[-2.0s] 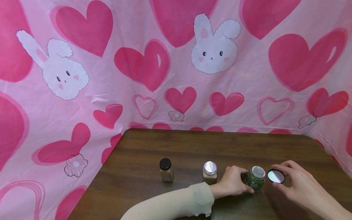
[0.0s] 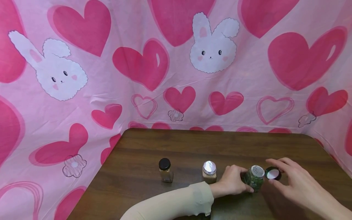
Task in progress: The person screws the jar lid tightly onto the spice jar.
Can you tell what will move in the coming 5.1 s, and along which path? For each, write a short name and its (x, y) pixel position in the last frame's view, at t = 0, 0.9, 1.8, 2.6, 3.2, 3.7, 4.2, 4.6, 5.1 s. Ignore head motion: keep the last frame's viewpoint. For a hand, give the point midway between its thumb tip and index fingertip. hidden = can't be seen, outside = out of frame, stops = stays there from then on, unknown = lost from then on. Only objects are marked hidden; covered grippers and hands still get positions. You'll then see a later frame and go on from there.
black jar lid with white liner: (273, 174) (266, 171) (260, 170) (258, 169) stops
right hand: (269, 175) (263, 172) (256, 171) (254, 172) (252, 172) (252, 173) (252, 172) (256, 172) (256, 173)

